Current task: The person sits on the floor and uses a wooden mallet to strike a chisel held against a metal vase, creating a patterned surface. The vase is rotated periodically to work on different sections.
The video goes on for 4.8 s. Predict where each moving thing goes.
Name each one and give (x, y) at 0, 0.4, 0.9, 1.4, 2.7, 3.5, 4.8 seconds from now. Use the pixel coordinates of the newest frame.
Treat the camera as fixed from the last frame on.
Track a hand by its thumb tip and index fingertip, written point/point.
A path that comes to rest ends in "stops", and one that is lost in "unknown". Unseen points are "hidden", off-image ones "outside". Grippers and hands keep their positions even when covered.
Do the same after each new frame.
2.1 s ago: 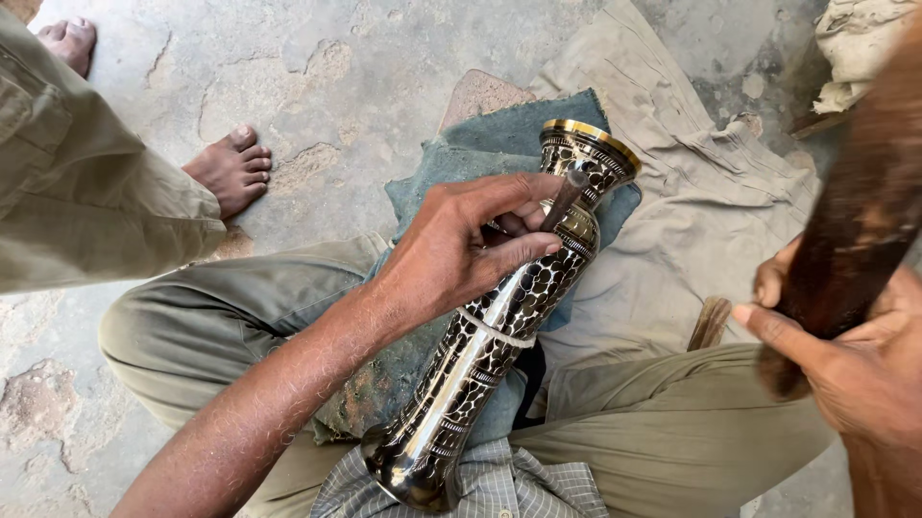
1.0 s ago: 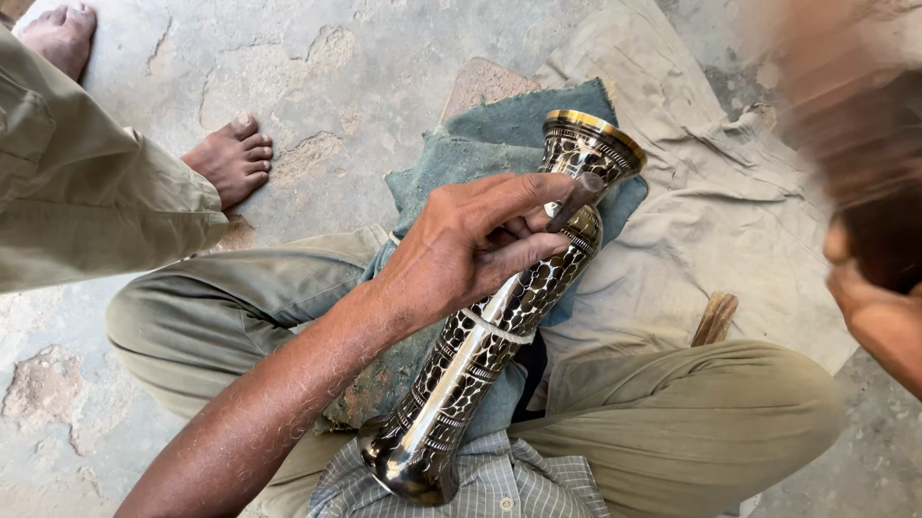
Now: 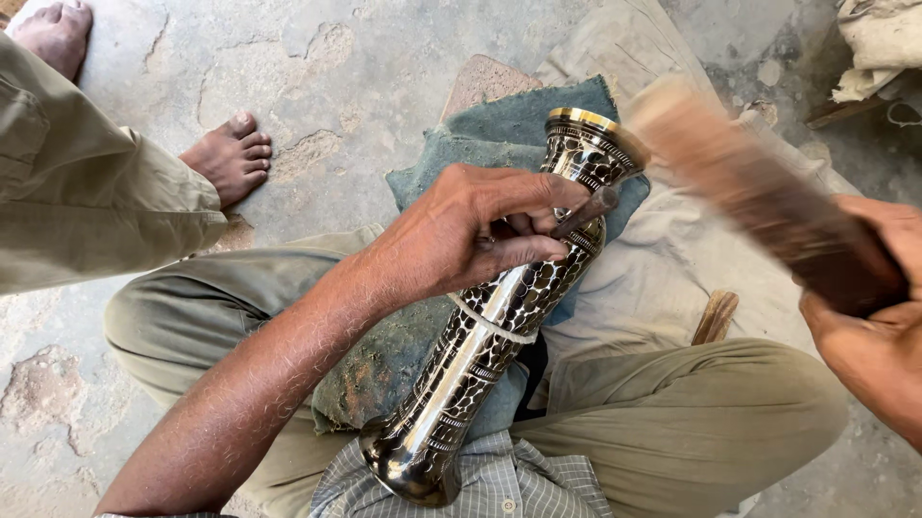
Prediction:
black and gold patterned metal vase: (507, 302) (507, 298) (499, 299) (496, 300) (491, 293) (486, 294) (480, 291)
small metal chisel: (583, 214) (585, 211) (578, 218) (557, 175) (557, 168) (551, 170) (548, 170)
wooden mallet stick: (764, 194) (784, 175) (746, 236) (889, 344) (865, 103) (892, 212) (891, 223)
left hand: (567, 257)/(594, 199) (567, 254)/(589, 196) (561, 258)/(590, 194) (554, 223)/(562, 165) (547, 214)/(556, 143) (547, 217)/(555, 149) (540, 217)/(554, 150)
right hand: (826, 288)/(835, 242) (827, 292)/(827, 241) (823, 308)/(832, 264) (854, 272)/(880, 243) (832, 215)/(812, 169) (850, 208)/(859, 139) (830, 226)/(831, 171)

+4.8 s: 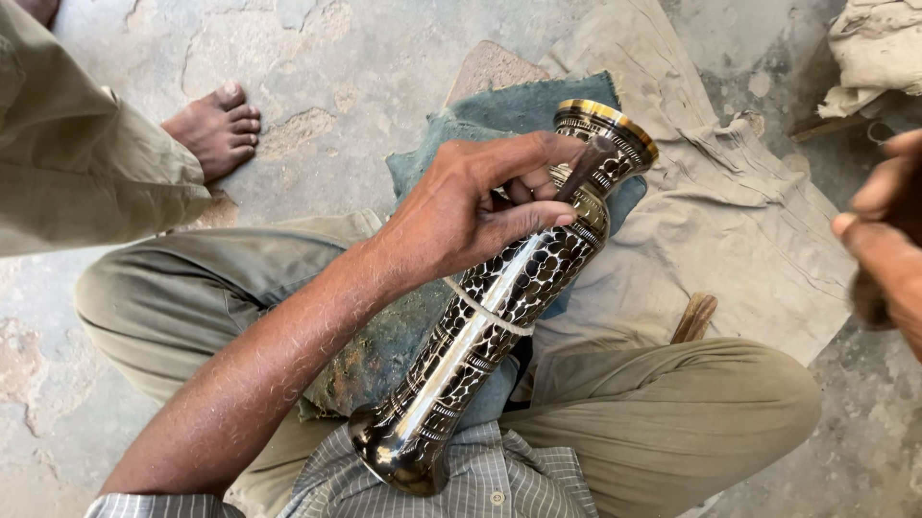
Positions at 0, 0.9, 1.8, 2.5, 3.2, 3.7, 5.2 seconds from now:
small metal chisel: (581, 173) (577, 170) (568, 167) (571, 160) (575, 165) (557, 161) (582, 201)
wooden mallet stick: (893, 245) (891, 128) (898, 145) (826, 121) (815, 114) (910, 236) (887, 225)
left hand: (567, 220)/(589, 153) (566, 219)/(584, 152) (561, 215)/(572, 152) (570, 210)/(567, 146) (569, 215)/(575, 153) (554, 214)/(551, 153) (564, 249)/(585, 179)
right hand: (833, 244)/(840, 191) (847, 226)/(875, 174) (855, 233)/(866, 217) (843, 227)/(853, 227) (835, 217)/(858, 230) (844, 182)/(876, 205) (820, 269)/(835, 227)

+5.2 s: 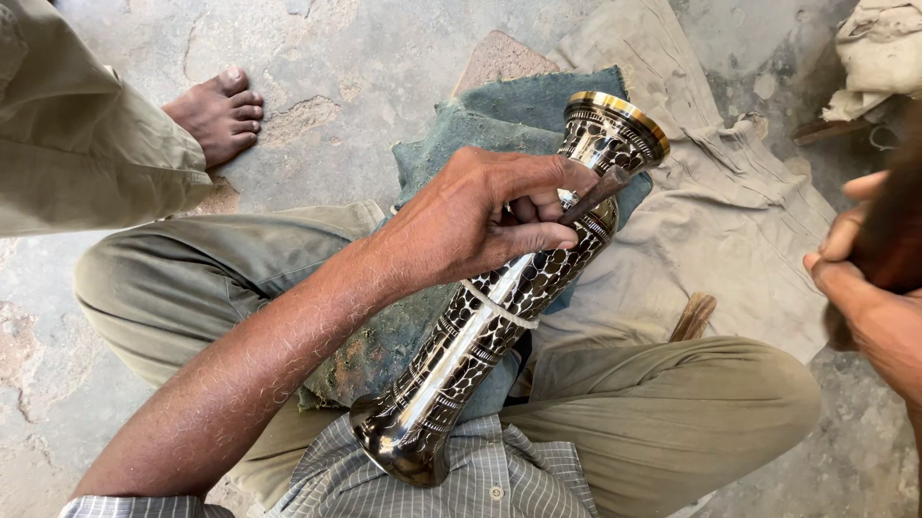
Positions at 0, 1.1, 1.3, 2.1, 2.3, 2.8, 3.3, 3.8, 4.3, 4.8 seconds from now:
small metal chisel: (594, 197) (595, 205) (594, 209) (596, 207) (594, 208) (593, 220) (596, 236) (596, 226) (605, 239) (605, 240)
wooden mallet stick: (890, 230) (770, 194) (746, 220) (883, 241) (880, 232) (778, 197) (828, 201) (816, 205) (736, 242) (856, 264)
left hand: (573, 246)/(597, 175) (576, 251)/(603, 189) (573, 254)/(600, 189) (577, 250)/(608, 191) (571, 251)/(593, 199) (576, 260)/(598, 203) (576, 272)/(597, 217) (579, 273)/(609, 214) stops
right hand: (822, 272)/(839, 230) (796, 284)/(812, 246) (798, 290)/(811, 241) (813, 268)/(835, 240) (811, 277)/(853, 219) (811, 293)/(831, 260) (834, 304)/(835, 286) (831, 329)/(830, 288) (795, 311)/(801, 257) (770, 278)/(820, 218)

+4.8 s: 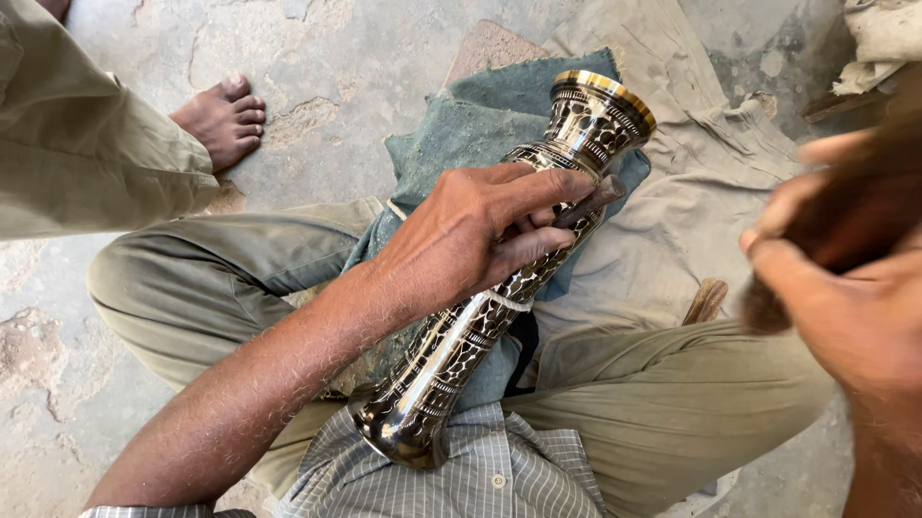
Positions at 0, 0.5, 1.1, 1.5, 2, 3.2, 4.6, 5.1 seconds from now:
black and gold patterned metal vase: (501, 268) (495, 270) (490, 265) stops
small metal chisel: (588, 206) (589, 207) (585, 206) (582, 209) (584, 207) (581, 201) (566, 194) (573, 201)
wooden mallet stick: (850, 216) (706, 149) (892, 197) (775, 230) (866, 257) (856, 206) (868, 169) (894, 260)
right hand: (763, 238)/(810, 170) (735, 258)/(750, 211) (796, 300)/(827, 253) (779, 313)/(814, 281) (771, 309)/(799, 279) (777, 302)/(806, 257) (787, 313)/(812, 287) (769, 326)/(799, 264)

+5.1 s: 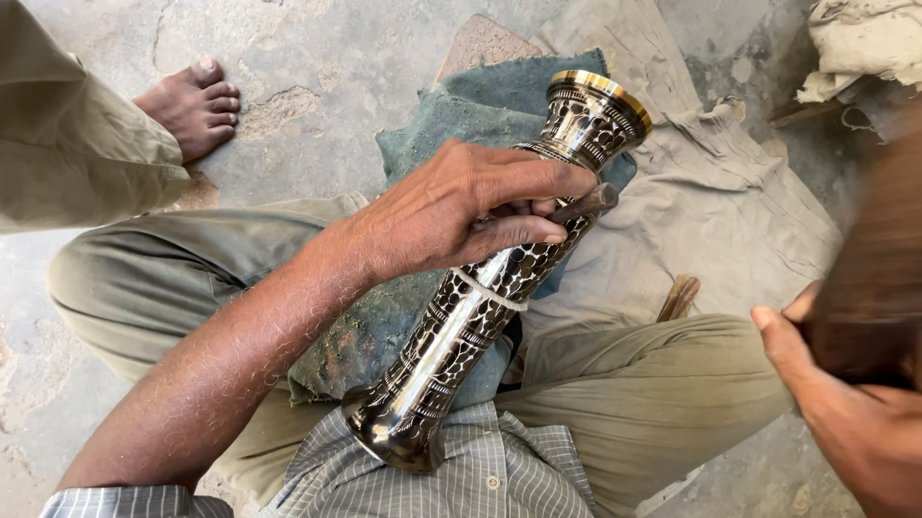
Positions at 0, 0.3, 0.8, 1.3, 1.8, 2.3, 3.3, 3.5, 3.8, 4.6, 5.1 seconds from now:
black and gold patterned metal vase: (497, 268) (501, 277) (511, 278) (521, 275) (521, 273) (534, 275) (514, 271) (510, 279) (510, 284) (499, 245) (499, 245)
small metal chisel: (582, 207) (515, 150) (548, 167) (560, 173) (572, 173) (642, 171) (498, 253) (454, 279) (500, 317) (468, 369) (419, 326)
wooden mallet stick: (876, 266) (649, 250) (866, 374) (736, 151) (714, 125) (888, 320) (537, 433) (553, 472) (527, 431) (516, 411) (647, 414)
left hand: (560, 246)/(587, 188) (531, 210)/(534, 155) (577, 204)/(534, 195) (587, 206)/(550, 196) (590, 203)/(564, 187) (629, 212)/(647, 150) (500, 290)/(502, 246) (471, 321)/(465, 286) (478, 335)/(494, 309) (485, 404)/(487, 381) (441, 361)/(434, 340)
right hand: (759, 327)/(788, 269) (655, 333)/(706, 255) (810, 337)/(842, 301) (856, 205)/(884, 134) (830, 175)/(860, 119) (828, 244)/(855, 212) (564, 462)/(583, 417) (540, 483)/(550, 434) (510, 492)/(510, 447) (504, 451)/(524, 389) (593, 454)/(598, 422)

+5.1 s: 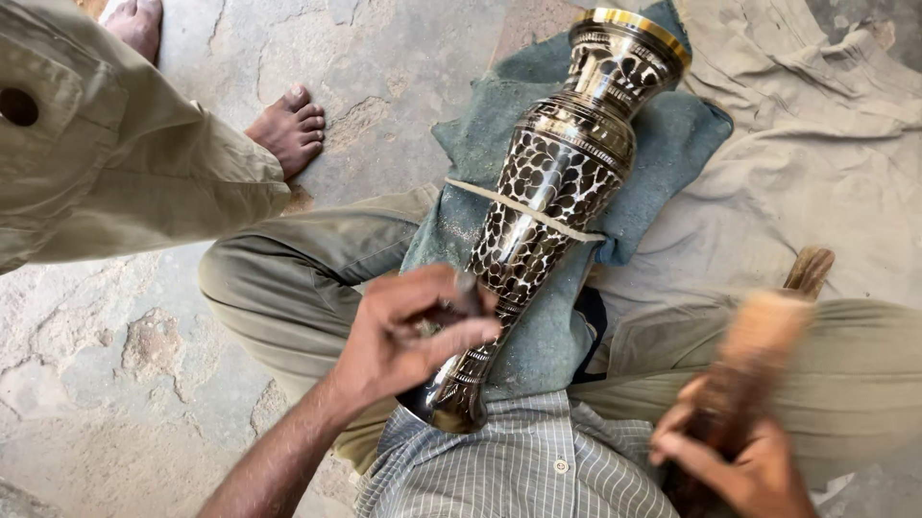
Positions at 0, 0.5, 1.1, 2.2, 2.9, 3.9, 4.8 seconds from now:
small metal chisel: (468, 299) (563, 212) (572, 209) (565, 209) (563, 209) (559, 213) (584, 211)
wooden mallet stick: (735, 396) (843, 342) (877, 239) (816, 198) (843, 140) (805, 183) (878, 197)
left hand: (489, 332)/(485, 313) (551, 253)/(574, 199) (547, 248)/(573, 180) (547, 248)/(567, 181) (547, 250)/(564, 187) (544, 256)/(568, 192) (555, 251)/(582, 192)
right hand: (669, 436)/(676, 403) (754, 374)/(793, 302) (800, 263)/(820, 219) (859, 307)/(817, 259) (818, 270)/(828, 207) (826, 280)/(852, 251) (828, 327)/(858, 313)

